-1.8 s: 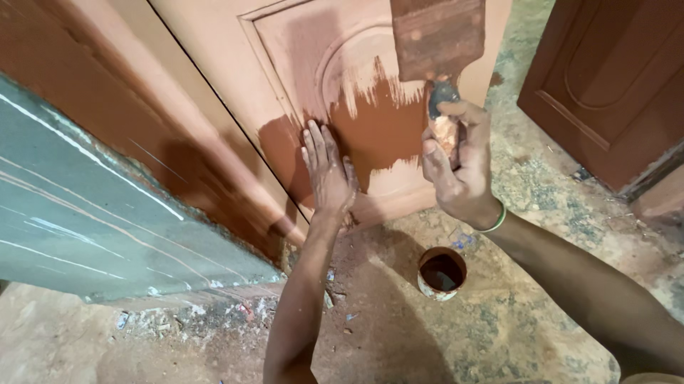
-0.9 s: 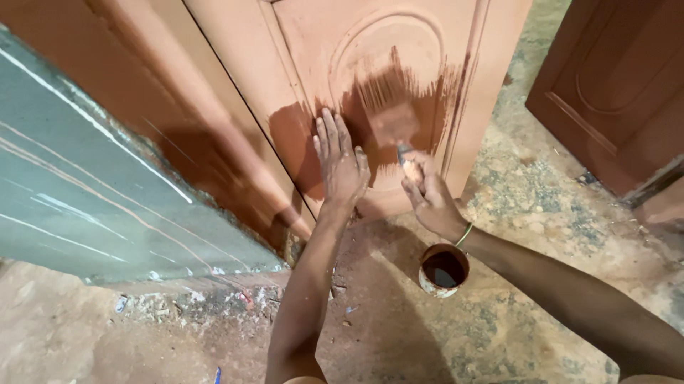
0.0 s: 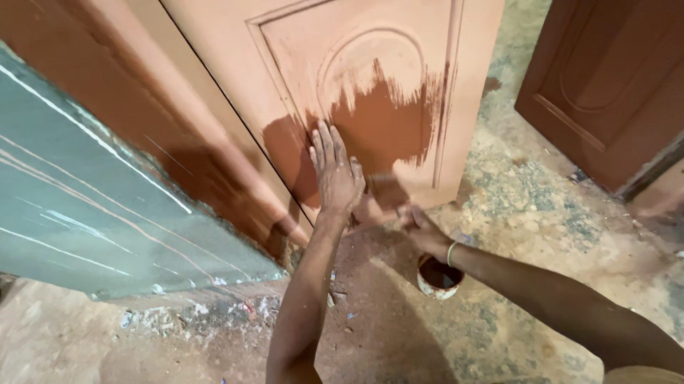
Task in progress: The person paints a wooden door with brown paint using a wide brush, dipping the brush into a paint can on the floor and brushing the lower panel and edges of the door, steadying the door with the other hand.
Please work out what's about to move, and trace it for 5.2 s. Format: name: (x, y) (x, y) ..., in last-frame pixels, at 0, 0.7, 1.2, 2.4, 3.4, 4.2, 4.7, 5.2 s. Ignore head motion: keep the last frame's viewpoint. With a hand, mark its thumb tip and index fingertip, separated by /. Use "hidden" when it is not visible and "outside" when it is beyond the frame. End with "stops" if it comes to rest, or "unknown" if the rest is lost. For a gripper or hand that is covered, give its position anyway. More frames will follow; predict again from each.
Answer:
wide paint brush: (378, 211) (445, 181) (375, 211) (390, 225) (465, 251) (537, 238) (529, 210) (389, 193)
can of brown paint: (439, 277) (439, 277) (439, 277) (439, 277) (451, 260) (534, 236) stops
left hand: (351, 161)/(329, 126) (351, 167)/(330, 132) (348, 169)/(327, 132) (362, 175)/(344, 138) (438, 253)/(432, 242) (504, 230)/(497, 212) (406, 212)/(405, 183) (330, 222)/(312, 193)
right hand: (397, 221)/(394, 200) (439, 208)/(445, 186) (389, 236)/(376, 204) (430, 231)/(399, 230) (479, 253)/(470, 253) (534, 250)/(550, 245) (582, 208)/(562, 202) (425, 197)/(408, 196)

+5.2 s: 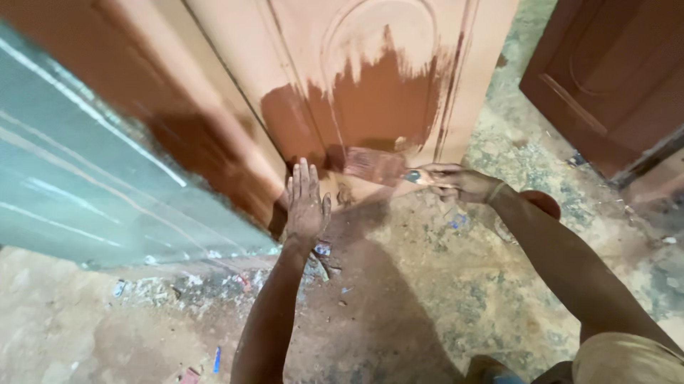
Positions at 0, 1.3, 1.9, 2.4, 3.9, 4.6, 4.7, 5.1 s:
wide paint brush: (389, 169) (365, 191) (442, 185) (362, 193) (349, 146) (354, 130) (355, 125) (367, 216)
right hand: (426, 174)/(408, 172) (369, 222)/(369, 228) (430, 208)/(438, 195) (372, 225)/(370, 215) (362, 199)/(362, 164) (370, 195)/(373, 162) (368, 193)/(370, 156) (369, 235)/(376, 222)

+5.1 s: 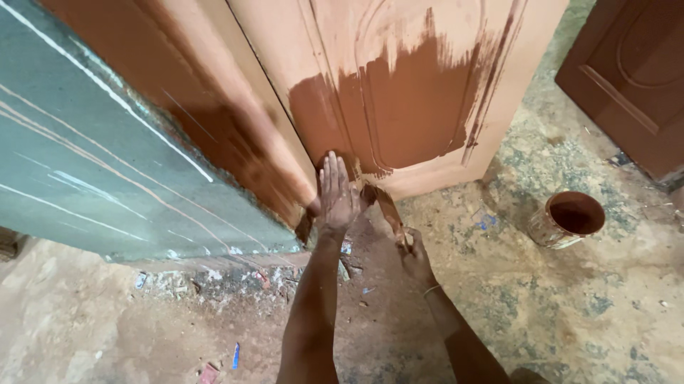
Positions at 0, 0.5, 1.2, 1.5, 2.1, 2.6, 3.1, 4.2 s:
wide paint brush: (390, 213) (490, 184) (481, 185) (423, 191) (486, 185) (405, 197) (405, 195) (406, 191)
left hand: (352, 184)/(337, 157) (364, 193)/(353, 162) (368, 192)/(356, 162) (370, 193)/(359, 163) (365, 193)/(355, 162) (365, 193)/(353, 163) (365, 191)/(354, 161) (347, 185)/(331, 158)
right hand: (392, 233)/(399, 219) (478, 199)/(483, 199) (488, 195)/(480, 192) (421, 207)/(417, 203) (464, 202)/(484, 189) (414, 215)/(416, 205) (409, 218)/(407, 218) (408, 216)/(414, 204)

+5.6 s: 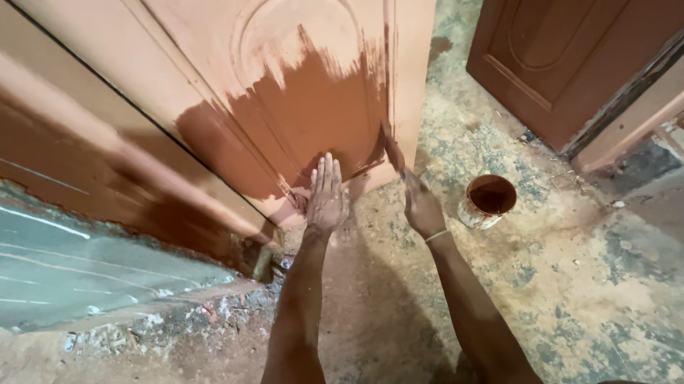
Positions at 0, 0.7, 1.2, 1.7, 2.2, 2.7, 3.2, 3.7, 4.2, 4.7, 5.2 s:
wide paint brush: (394, 155) (387, 132) (397, 130) (444, 163) (381, 186) (334, 208) (409, 185) (299, 199) (333, 216) (302, 181) (340, 218)
left hand: (346, 189)/(334, 160) (342, 191)/(329, 162) (338, 190)/(326, 163) (330, 196)/(316, 166) (305, 201)/(286, 173) (303, 202)/(286, 174) (300, 205)/(281, 176) (288, 207)/(267, 184) (299, 213)/(275, 189) (290, 218)/(268, 189) (310, 217)/(293, 186)
right hand: (407, 187)/(405, 161) (404, 172)/(404, 156) (412, 177)/(415, 158) (431, 180)/(443, 169) (384, 202)/(384, 189) (338, 222)/(339, 219) (397, 202)/(409, 191) (324, 233)/(317, 213) (354, 239)/(341, 219) (337, 214)/(323, 192) (353, 230)/(349, 217)

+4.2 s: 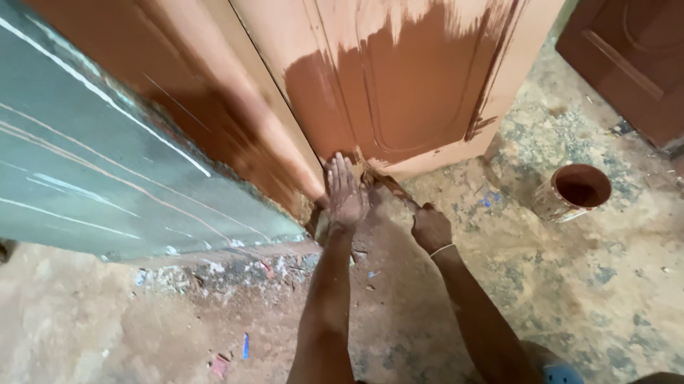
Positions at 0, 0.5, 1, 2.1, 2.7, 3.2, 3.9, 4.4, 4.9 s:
wide paint brush: (395, 190) (378, 149) (405, 192) (438, 174) (387, 207) (449, 172) (476, 170) (445, 179) (391, 207)
left hand: (364, 183)/(343, 156) (356, 186)/(338, 154) (374, 188)/(361, 154) (374, 190)/(362, 160) (379, 186)/(365, 154) (373, 183)/(359, 152) (375, 186)/(363, 154) stops
right hand: (415, 216)/(404, 194) (409, 187)/(399, 163) (417, 206)/(414, 192) (446, 197)/(446, 185) (402, 213)/(396, 201) (451, 189)/(447, 183) (465, 187)/(473, 177) (449, 191)/(450, 177) (405, 214)/(389, 214)

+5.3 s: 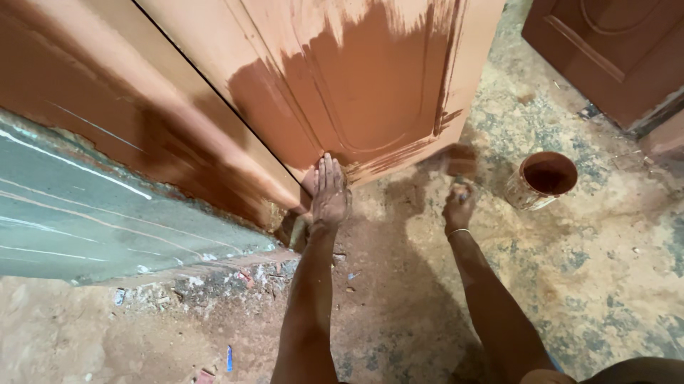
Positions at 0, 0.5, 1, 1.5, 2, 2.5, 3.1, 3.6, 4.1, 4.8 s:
wide paint brush: (461, 167) (354, 224) (442, 172) (404, 181) (370, 200) (463, 160) (436, 169) (364, 204) (339, 230) (330, 216)
left hand: (349, 189)/(333, 157) (355, 187)/(339, 156) (352, 185)/(335, 152) (347, 186)/(332, 156) (354, 184)/(337, 152) (352, 181)/(335, 151) (351, 184)/(335, 152) (346, 184)/(328, 152) (318, 207)/(300, 179) (309, 203)/(285, 183)
right hand: (454, 177)/(463, 169) (366, 225)/(361, 221) (438, 176)/(444, 171) (414, 188)/(416, 179) (390, 191)/(383, 200) (454, 176)/(473, 161) (437, 181)/(443, 168) (376, 209)/(369, 202) (355, 239)/(348, 223) (344, 233)/(334, 215)

